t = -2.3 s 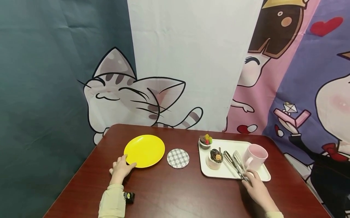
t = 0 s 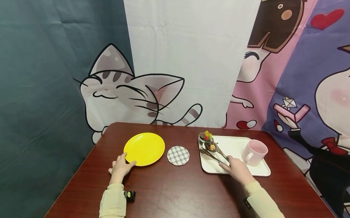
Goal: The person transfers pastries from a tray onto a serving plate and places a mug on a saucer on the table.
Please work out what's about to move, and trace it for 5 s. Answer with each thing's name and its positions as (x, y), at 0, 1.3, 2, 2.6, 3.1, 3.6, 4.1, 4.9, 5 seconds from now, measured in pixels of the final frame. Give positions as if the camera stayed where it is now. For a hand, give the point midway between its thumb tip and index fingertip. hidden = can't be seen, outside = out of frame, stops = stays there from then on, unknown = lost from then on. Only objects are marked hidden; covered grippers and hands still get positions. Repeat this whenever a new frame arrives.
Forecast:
metal tongs: (226, 162) (226, 164) (225, 161) (212, 157) (196, 155) (180, 153) (167, 155) (159, 155) (159, 155)
cream pastry with dark chocolate topping: (211, 149) (210, 149) (207, 145) (193, 143) (177, 142) (163, 141) (149, 144) (141, 146) (141, 147)
right hand: (224, 165) (225, 165) (223, 162) (209, 157) (193, 155) (178, 152) (163, 156) (155, 156) (156, 157)

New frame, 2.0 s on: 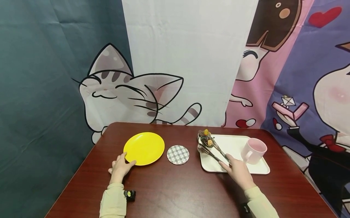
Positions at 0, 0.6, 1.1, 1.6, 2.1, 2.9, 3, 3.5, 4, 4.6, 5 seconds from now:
metal tongs: (224, 159) (211, 156) (196, 154) (180, 152) (166, 154) (159, 154) (159, 154) (161, 155) (166, 158) (187, 160) (204, 155)
cream pastry with dark chocolate topping: (206, 144) (192, 142) (177, 141) (162, 141) (148, 144) (140, 146) (141, 146) (143, 147) stops
right hand: (222, 160) (209, 156) (192, 154) (177, 152) (163, 155) (155, 156) (156, 156) (159, 159) (165, 161) (184, 161) (202, 155)

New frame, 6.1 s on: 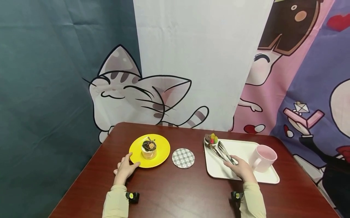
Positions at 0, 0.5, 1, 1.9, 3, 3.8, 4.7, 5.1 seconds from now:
metal tongs: (230, 160) (228, 158) (227, 158) (227, 158) (225, 160) (201, 158) (181, 154) (177, 153)
fruit-topped chocolate cupcake: (211, 141) (211, 141) (211, 140) (211, 140) (207, 140) (182, 139) (162, 139) (157, 140)
right hand: (227, 160) (226, 158) (225, 156) (224, 156) (221, 159) (196, 156) (177, 153) (173, 154)

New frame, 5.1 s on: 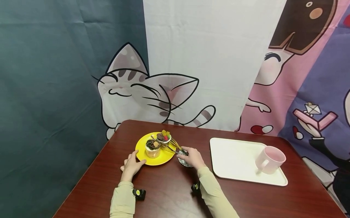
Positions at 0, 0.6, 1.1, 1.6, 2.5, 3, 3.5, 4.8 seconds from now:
metal tongs: (183, 152) (182, 153) (182, 149) (179, 138) (176, 132) (176, 133) (174, 133) (155, 126)
fruit-topped chocolate cupcake: (164, 138) (160, 138) (160, 136) (160, 136) (160, 136) (159, 136) (154, 135) (152, 135)
right hand: (179, 152) (178, 153) (179, 149) (174, 138) (173, 136) (173, 138) (172, 136) (160, 128)

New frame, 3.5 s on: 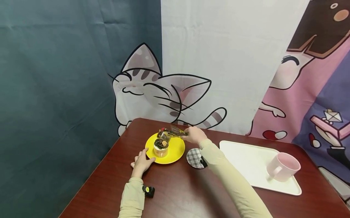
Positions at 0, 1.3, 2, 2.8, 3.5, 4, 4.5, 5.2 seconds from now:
metal tongs: (184, 133) (166, 125) (174, 121) (165, 122) (167, 122) (168, 120) (169, 120) (175, 122)
right hand: (182, 136) (171, 127) (173, 126) (168, 126) (168, 126) (170, 124) (171, 125) (177, 124)

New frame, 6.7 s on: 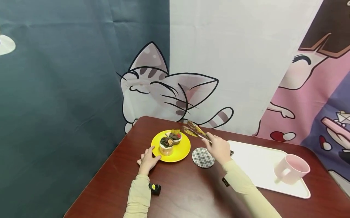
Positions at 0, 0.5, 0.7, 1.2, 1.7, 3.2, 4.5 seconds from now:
metal tongs: (206, 137) (241, 148) (250, 155) (261, 172) (261, 174) stops
pink mug: (292, 169) (292, 169) (292, 169) (292, 169) (292, 169) (284, 155) (205, 146)
right hand: (204, 137) (240, 150) (251, 159) (262, 175) (263, 174) (279, 163) (211, 155)

